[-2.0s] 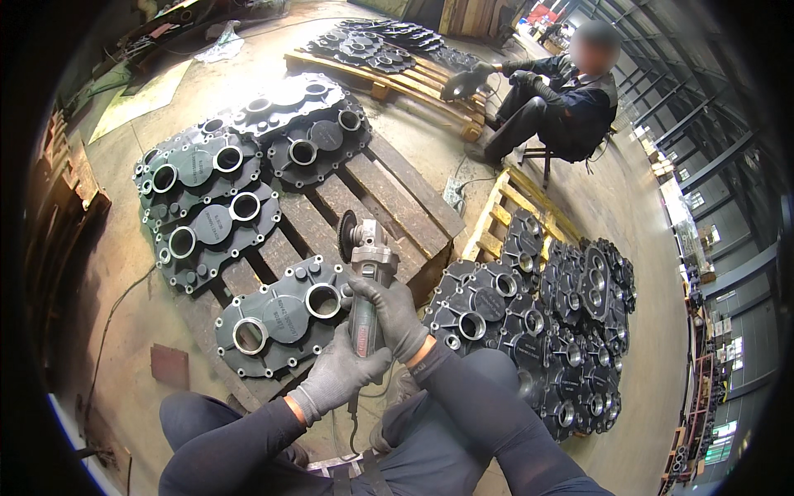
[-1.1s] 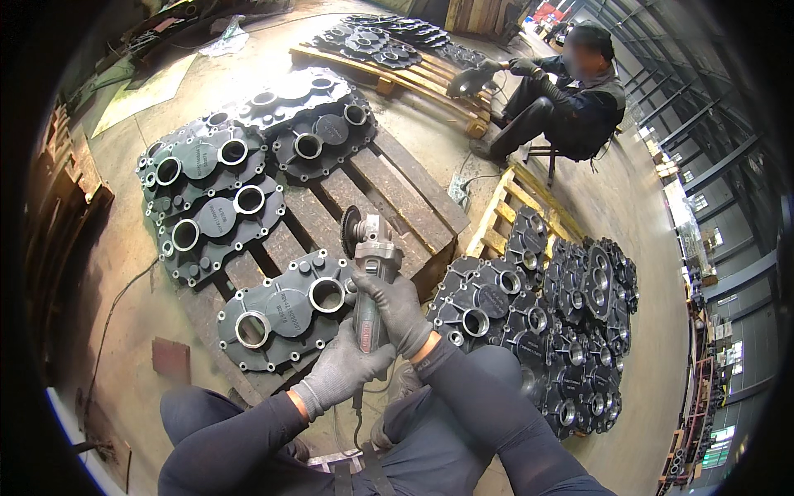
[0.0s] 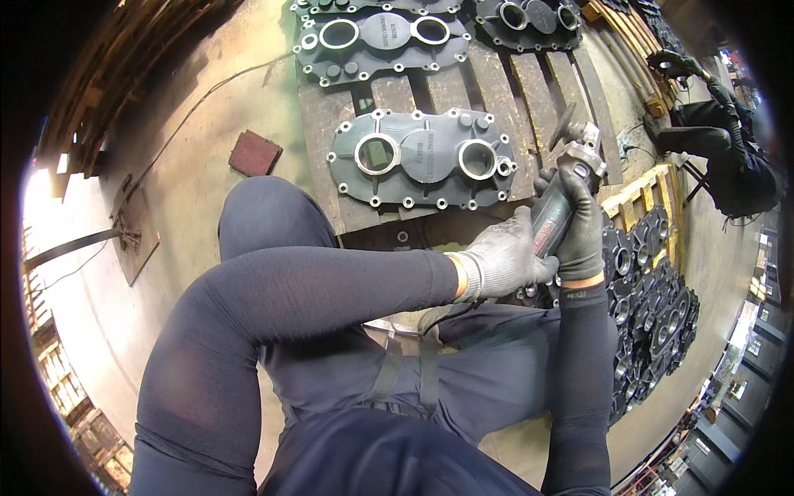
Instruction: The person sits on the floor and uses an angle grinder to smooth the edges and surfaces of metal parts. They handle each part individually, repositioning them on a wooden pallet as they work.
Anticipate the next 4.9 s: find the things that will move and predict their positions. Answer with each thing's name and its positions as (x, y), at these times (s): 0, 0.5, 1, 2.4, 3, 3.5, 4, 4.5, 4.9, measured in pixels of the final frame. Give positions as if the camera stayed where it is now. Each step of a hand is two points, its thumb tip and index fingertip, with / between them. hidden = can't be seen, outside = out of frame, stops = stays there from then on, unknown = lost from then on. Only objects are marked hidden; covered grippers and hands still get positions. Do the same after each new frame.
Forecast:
corded angle grinder: (561, 198) (562, 206) (571, 206) (567, 204) (567, 204) (582, 214) (581, 214) (573, 206) (570, 207)
left hand: (554, 266)/(517, 226) (514, 232)/(505, 215) (384, 217)/(379, 217) (560, 276)/(533, 219) (498, 163)/(487, 125) (454, 119)/(445, 98) (459, 116)/(454, 112) (470, 115)/(453, 111) (488, 131)/(460, 111)
right hand: (571, 171)/(550, 171) (579, 170)/(560, 169) (591, 171)/(568, 166) (578, 175)/(563, 177) (583, 176)/(562, 176) (601, 182)/(573, 187) (598, 186)/(573, 190) (586, 178)/(566, 185) (581, 181)/(562, 186)

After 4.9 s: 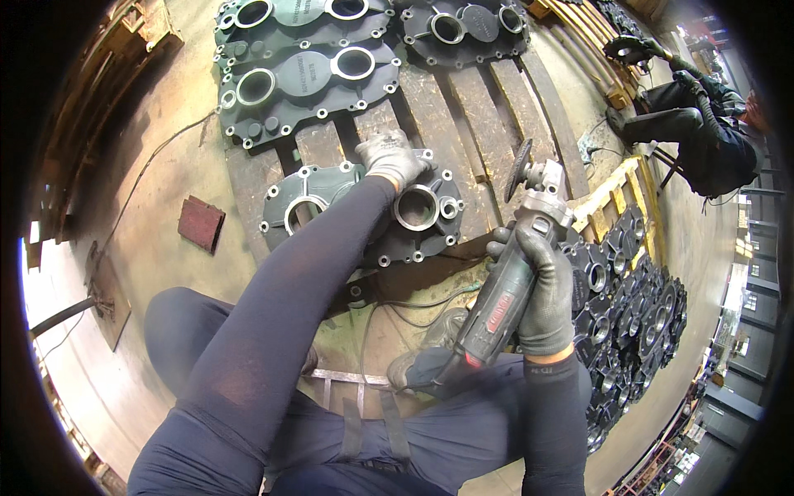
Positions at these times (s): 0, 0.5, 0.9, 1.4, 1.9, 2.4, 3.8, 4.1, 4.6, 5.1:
corded angle grinder: (519, 260) (517, 266) (518, 271) (516, 272) (512, 270) (506, 266) (542, 274) (564, 265) (533, 284) (543, 259)
left hand: (429, 164)/(397, 146) (409, 144)/(394, 141) (417, 157)/(417, 154) (416, 152)/(409, 147) (410, 155)/(407, 151) (410, 157)/(405, 150) (478, 186)/(471, 185) (562, 339)/(523, 273) (539, 346)/(494, 293) (442, 156)/(403, 114)
right hand: (529, 229)/(510, 233) (527, 238)/(507, 236) (529, 245)/(509, 242) (524, 244)/(508, 237) (510, 237)/(498, 238) (501, 237)/(494, 229) (559, 249)/(534, 241) (592, 236)/(561, 226) (560, 268)/(520, 250) (532, 243)/(530, 239)

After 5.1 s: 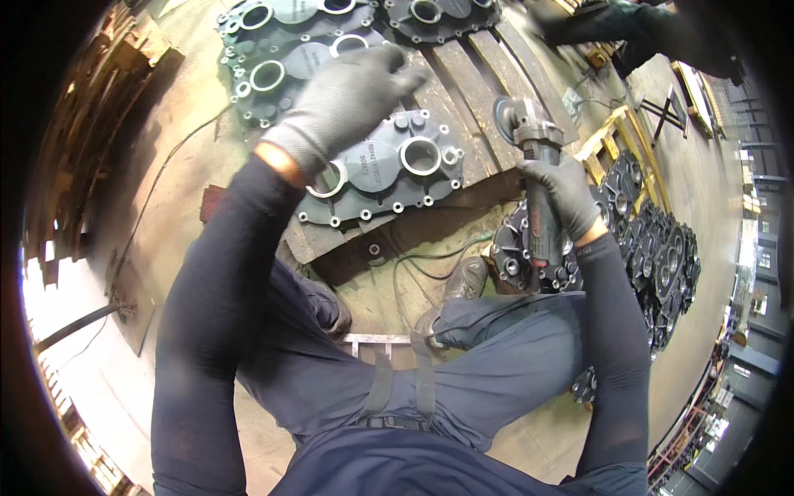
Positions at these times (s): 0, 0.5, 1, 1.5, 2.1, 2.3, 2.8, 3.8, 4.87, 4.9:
corded angle grinder: (538, 180) (526, 189) (499, 170) (506, 184) (512, 175) (512, 177) (508, 210) (479, 173) stops
left hand: (432, 79)/(399, 64) (401, 117)/(374, 102) (414, 122)/(389, 108) (409, 126)/(389, 110) (409, 128)/(389, 109) (406, 127)/(386, 108) (418, 126)/(398, 106) (392, 79)/(369, 64) (388, 89)/(367, 81) (387, 90)/(366, 84)
right hand: (525, 164)/(524, 166) (508, 194)/(526, 180) (486, 176)/(495, 156) (510, 192)/(506, 174) (489, 171)/(497, 162) (488, 171)/(495, 164) (493, 192)/(490, 199) (452, 162)/(457, 166) (460, 172)/(475, 151) (454, 167)/(469, 149)

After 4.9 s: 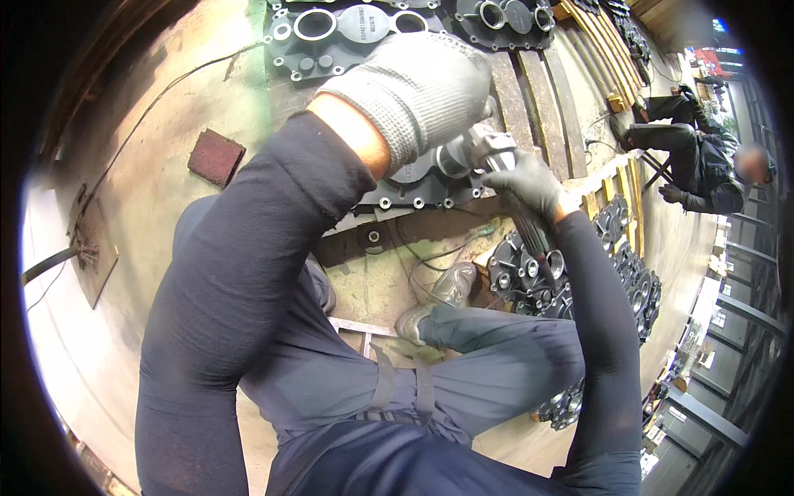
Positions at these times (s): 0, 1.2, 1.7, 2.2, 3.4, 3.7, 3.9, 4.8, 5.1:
corded angle grinder: (511, 186) (503, 215) (494, 225) (509, 208) (395, 178) (401, 198) (401, 214) (381, 182) (426, 197)
left hand: (486, 99)/(458, 80) (488, 108)/(459, 87) (491, 107)/(467, 86) (480, 49)/(440, 35) (388, 14)/(368, 17) (402, 18)/(380, 19) (372, 10)/(349, 13) outside/(347, 5) outside/(354, 8)
right hand: (490, 180)/(502, 165) (486, 225)/(513, 205) (490, 232)/(502, 199) (495, 222)/(518, 196) (362, 154)/(378, 147) (363, 190)/(382, 170) (378, 227)/(391, 197) (382, 195)/(387, 155) (434, 213)/(435, 177)

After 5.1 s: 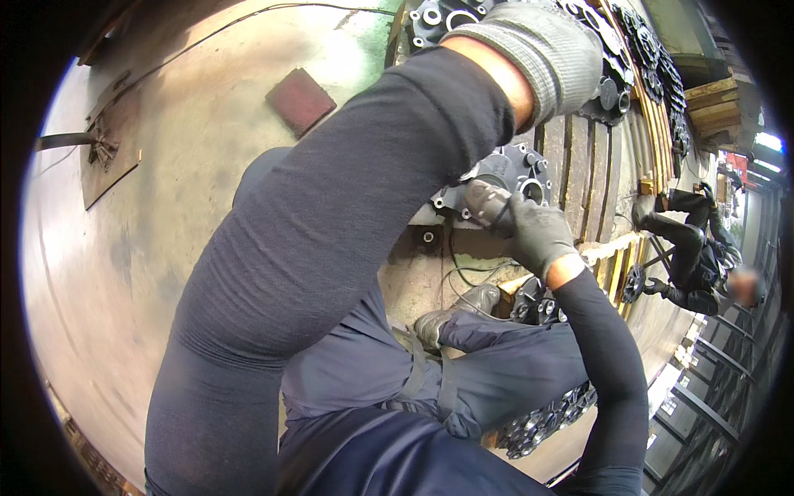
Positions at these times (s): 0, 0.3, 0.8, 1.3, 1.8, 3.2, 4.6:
corded angle grinder: (506, 221) (506, 234) (461, 262) (463, 249) (437, 254) (479, 194) (523, 310)
left hand: (573, 60)/(561, 63) (584, 83)/(560, 69) (592, 100)/(553, 70) (583, 100)/(543, 70) (584, 104)/(545, 74) (592, 105)/(546, 84) (593, 144)/(577, 110)
right hand: (508, 236)/(519, 207) (497, 248)/(515, 224) (447, 258)/(460, 248) (456, 234)/(466, 228) (427, 245)/(431, 236) (468, 207)/(489, 187) (517, 303)/(525, 300)

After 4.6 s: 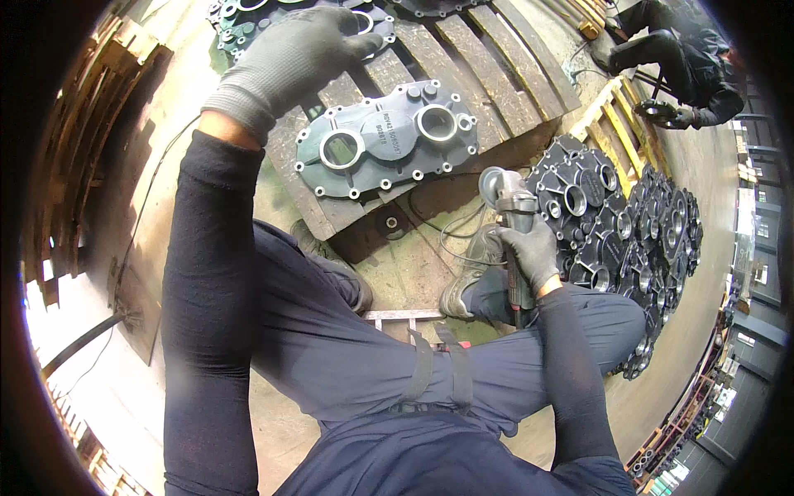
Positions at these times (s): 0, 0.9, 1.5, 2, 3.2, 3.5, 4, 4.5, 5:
corded angle grinder: (517, 233) (516, 201) (510, 159) (521, 169) (515, 198) (515, 196) (499, 215) stops
left hand: (373, 39)/(349, 29) (379, 65)/(361, 51) (390, 76)/(367, 56) (393, 73)/(372, 55) (408, 69)/(384, 55) (414, 68)/(386, 54) (418, 70)/(392, 49) (414, 59)/(382, 60) (405, 56)/(379, 52)
right hand: (502, 230)/(516, 220) (501, 201)/(521, 189) (496, 160)/(516, 153) (506, 169)/(524, 161) (504, 202)/(520, 185) (506, 200)/(520, 186) (489, 223)/(502, 200) (481, 221)/(497, 202) (481, 221)/(498, 203)

